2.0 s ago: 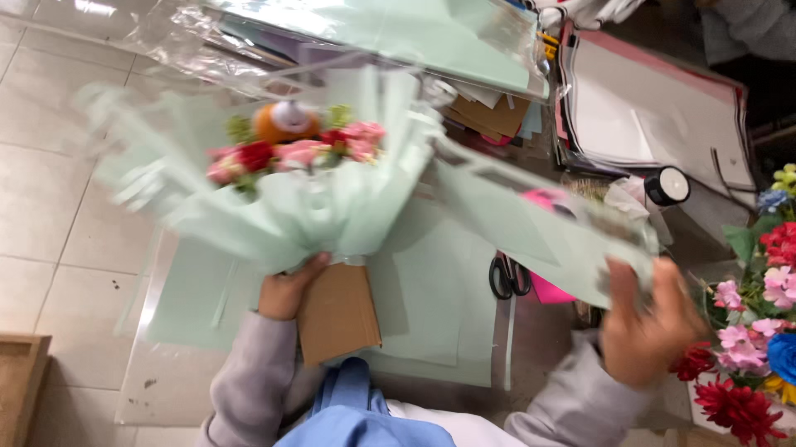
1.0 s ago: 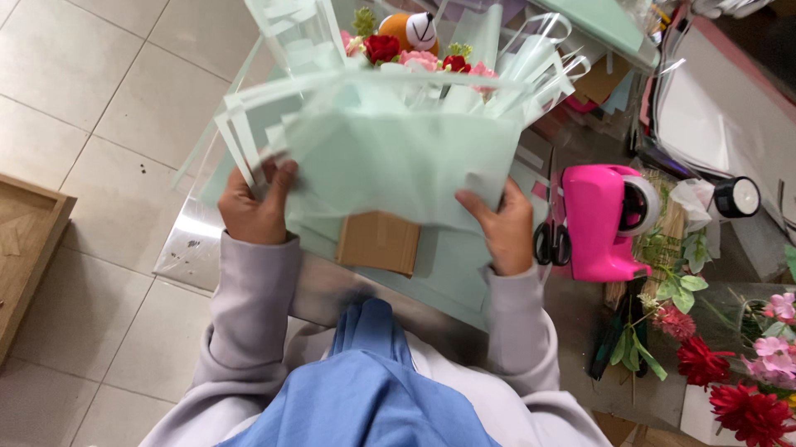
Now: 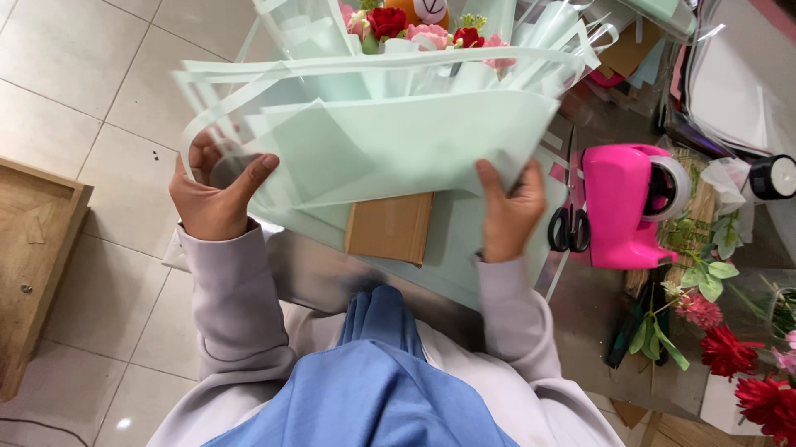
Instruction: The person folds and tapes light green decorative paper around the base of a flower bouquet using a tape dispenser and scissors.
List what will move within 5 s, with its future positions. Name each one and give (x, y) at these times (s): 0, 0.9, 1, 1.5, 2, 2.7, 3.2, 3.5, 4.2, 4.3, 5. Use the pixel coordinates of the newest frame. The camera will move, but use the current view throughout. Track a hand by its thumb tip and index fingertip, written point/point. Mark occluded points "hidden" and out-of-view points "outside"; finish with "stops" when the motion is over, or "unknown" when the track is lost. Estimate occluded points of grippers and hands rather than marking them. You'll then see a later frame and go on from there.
long light green wrapping sheets: (392, 137) (568, 241) stops
small light green paper piece: (311, 147) (461, 269) (473, 281) (480, 256) (509, 240) (538, 201) (479, 220) (481, 225) (517, 236) (524, 236) (508, 206)
left hand: (285, 162)/(235, 141) (454, 273)/(449, 239) (471, 286)/(468, 256) (438, 246)/(432, 218) (439, 249)/(444, 230) (496, 300)/(508, 239) (466, 233)/(471, 231) (445, 244)/(455, 232) (490, 268)/(497, 258) (501, 292)/(501, 255) (473, 253)/(478, 236)
right hand: (479, 166)/(501, 159) (508, 346)/(519, 264) (472, 305)/(480, 279) (515, 271)/(513, 268) (532, 289)/(548, 256) (520, 271)/(572, 280) (538, 260)/(539, 224) (530, 265)/(546, 229) (510, 259)/(515, 254) (510, 261)/(514, 258) (482, 248)/(498, 234)

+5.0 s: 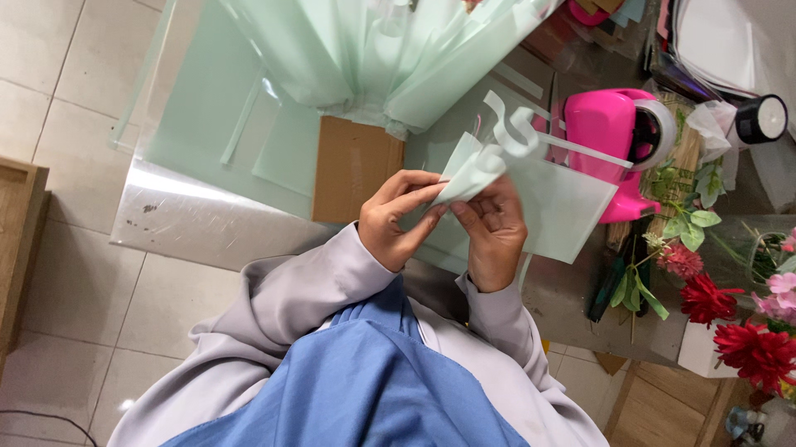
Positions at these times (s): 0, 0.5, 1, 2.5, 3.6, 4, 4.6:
small light green paper piece: (483, 159) (448, 157) (380, 84) (415, 111) (464, 162) (453, 157) (459, 149)
left hand: (447, 211)/(451, 192) (420, 204)/(421, 195) (368, 133)/(364, 131) (390, 162)/(385, 157) (413, 200)/(413, 199) (424, 207)/(403, 155) (422, 199)/(437, 185)
right hand: (458, 206)/(475, 190) (432, 201)/(472, 161) (376, 134)/(389, 119) (396, 167)/(403, 152) (472, 217)/(485, 190) (455, 199)/(480, 161) (459, 205)/(453, 188)

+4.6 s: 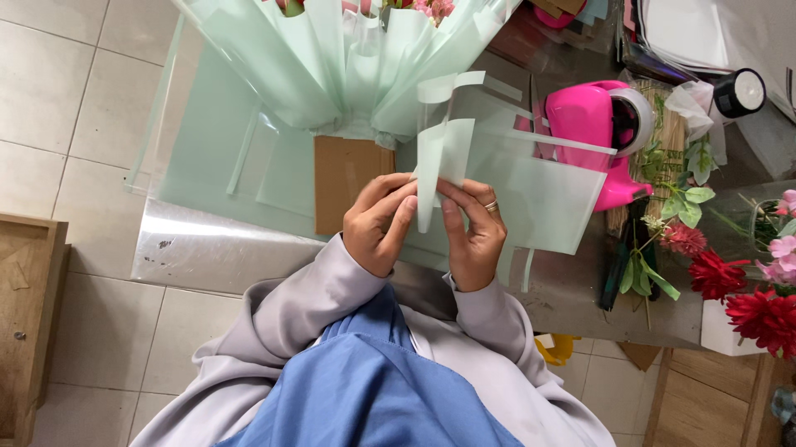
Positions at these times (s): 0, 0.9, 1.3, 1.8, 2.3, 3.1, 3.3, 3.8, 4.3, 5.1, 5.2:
small light green paper piece: (442, 151) (455, 151) (436, 171) (439, 174) (443, 192) (429, 175) (373, 99) (366, 87) (365, 76) (454, 148) (463, 149)
left hand: (412, 202)/(425, 187) (428, 205)/(424, 180) (426, 211)/(422, 197) (427, 213)/(420, 210) (428, 218)/(423, 215) (407, 201)/(405, 199) (363, 146)/(350, 139) (357, 127)/(331, 122) (352, 115)/(338, 117) (453, 207)/(425, 153) (464, 212)/(452, 187)
right hand: (448, 203)/(441, 188) (441, 216)/(441, 201) (436, 214)/(444, 199) (437, 216)/(439, 208) (436, 221)/(442, 211) (425, 203)/(433, 192) (383, 156)/(406, 144) (372, 141)/(364, 143) (382, 147)/(369, 125) (461, 212)/(459, 215) (471, 217)/(467, 219)

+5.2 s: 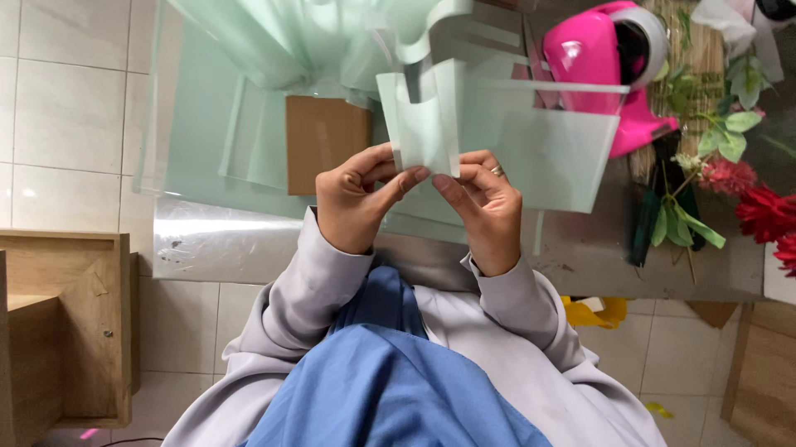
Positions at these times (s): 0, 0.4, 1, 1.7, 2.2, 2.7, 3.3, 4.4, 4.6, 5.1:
small light green paper piece: (420, 112) (507, 120) (553, 127) (539, 129) (584, 156) (568, 160) (524, 131) (524, 138) (514, 138) (529, 133)
left hand: (431, 179)/(415, 154) (507, 187)/(489, 162) (562, 192)/(543, 175) (559, 182)/(548, 172) (542, 212)/(545, 202) (544, 217)/(537, 210) (550, 185)/(532, 178) (553, 178)/(545, 181) (515, 188)/(510, 188) (547, 185)/(542, 188)
right hand: (439, 183)/(439, 186) (511, 193)/(507, 200) (548, 201)/(575, 204) (537, 193)/(529, 191) (553, 198)/(540, 166) (597, 155)/(570, 128) (542, 193)/(534, 205) (566, 175)/(547, 157) (558, 185)/(567, 163) (565, 186)/(551, 182)

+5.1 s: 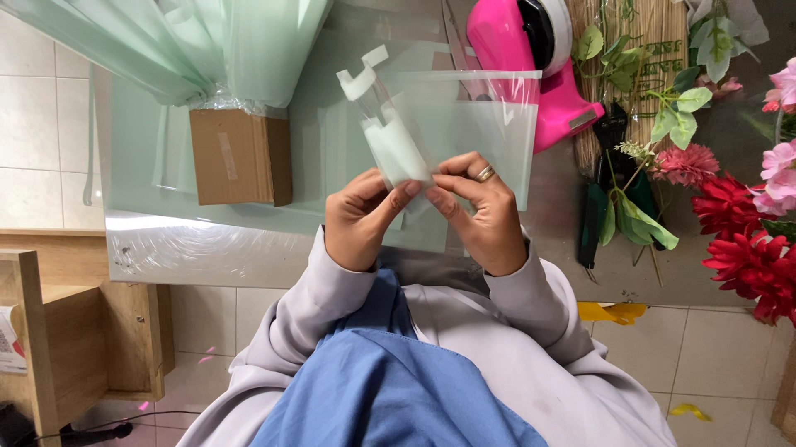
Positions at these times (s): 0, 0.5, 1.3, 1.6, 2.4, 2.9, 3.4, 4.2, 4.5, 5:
small light green paper piece: (391, 137) (407, 139) (417, 136) (420, 138) (426, 138) (427, 139) (457, 190) (397, 139) (408, 140) (411, 136)
left hand: (418, 190)/(416, 193) (407, 187)/(400, 162) (423, 201)/(399, 166) (424, 205)/(411, 180) (428, 200)/(408, 170) (433, 202)/(409, 167) (438, 238)/(437, 222) (419, 198)/(411, 185) (420, 202)/(413, 194) (420, 204)/(409, 189)
right hand: (432, 192)/(424, 187) (443, 194)/(437, 199) (432, 198)/(437, 188) (431, 200)/(441, 179) (433, 194)/(437, 193) (429, 199)/(437, 185) (463, 148)/(457, 149) (415, 214)/(437, 210) (413, 213)/(434, 213) (428, 207)/(432, 209)

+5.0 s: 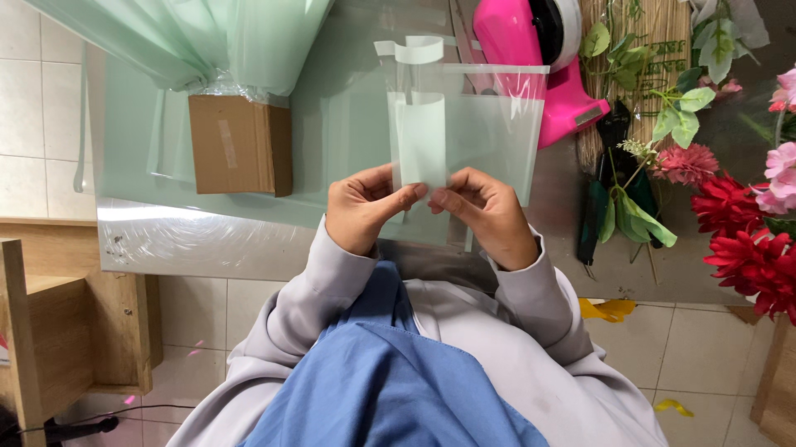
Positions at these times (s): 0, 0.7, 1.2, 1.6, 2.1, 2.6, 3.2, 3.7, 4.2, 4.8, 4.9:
long light green wrapping sheets: (470, 130) (470, 130) (470, 130) (470, 130) (470, 130) (470, 130) (470, 130) (470, 130) (470, 130) (458, 150) (442, 161)
small light green paper piece: (419, 127) (427, 128) (417, 124) (411, 124) (412, 126) (414, 135) (417, 130) (419, 131) (410, 121) (353, 105) (357, 111)
left hand: (426, 196)/(415, 180) (432, 192)/(420, 173) (427, 190)/(419, 167) (434, 186)/(425, 165) (434, 188)/(427, 180) (428, 192)/(422, 189) (427, 193)/(420, 193) (430, 195)/(425, 196) (428, 185)/(422, 192) (383, 167)/(375, 172) (382, 170)/(373, 175)
right hand: (435, 199)/(438, 201) (430, 202)/(437, 212) (420, 201)/(445, 210) (427, 206)/(440, 206) (434, 197)/(440, 207) (438, 192)/(447, 206) (427, 202)/(444, 206) (425, 202)/(450, 203) (438, 200)/(447, 203) (465, 196)/(482, 212) (462, 211)/(490, 229)

